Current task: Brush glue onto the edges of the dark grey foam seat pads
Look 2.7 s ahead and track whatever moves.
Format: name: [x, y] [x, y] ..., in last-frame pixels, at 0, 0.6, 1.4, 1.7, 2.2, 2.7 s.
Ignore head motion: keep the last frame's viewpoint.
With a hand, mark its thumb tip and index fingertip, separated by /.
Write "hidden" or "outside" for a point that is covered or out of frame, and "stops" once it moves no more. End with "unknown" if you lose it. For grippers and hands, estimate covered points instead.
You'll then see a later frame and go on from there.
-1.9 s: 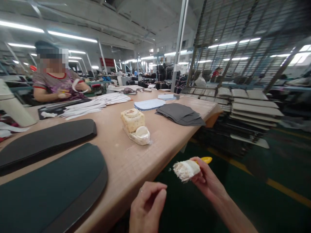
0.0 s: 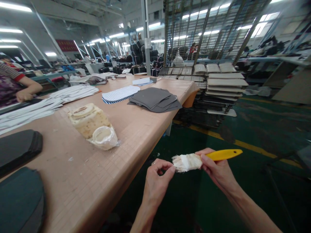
yellow-handled glue brush: [203, 159] [203, 161] [209, 160] [207, 154] [200, 156] [199, 156]
left hand: [174, 167]/[176, 171] [174, 167]/[172, 169] [158, 169]/[161, 170] [166, 165]/[169, 167] [171, 164]/[174, 161] [169, 164]/[172, 164]
right hand: [199, 155]/[196, 154] [196, 159]/[193, 158] [200, 157]/[199, 156] [203, 149]/[200, 150] [195, 151]/[192, 151] [193, 152]/[191, 153]

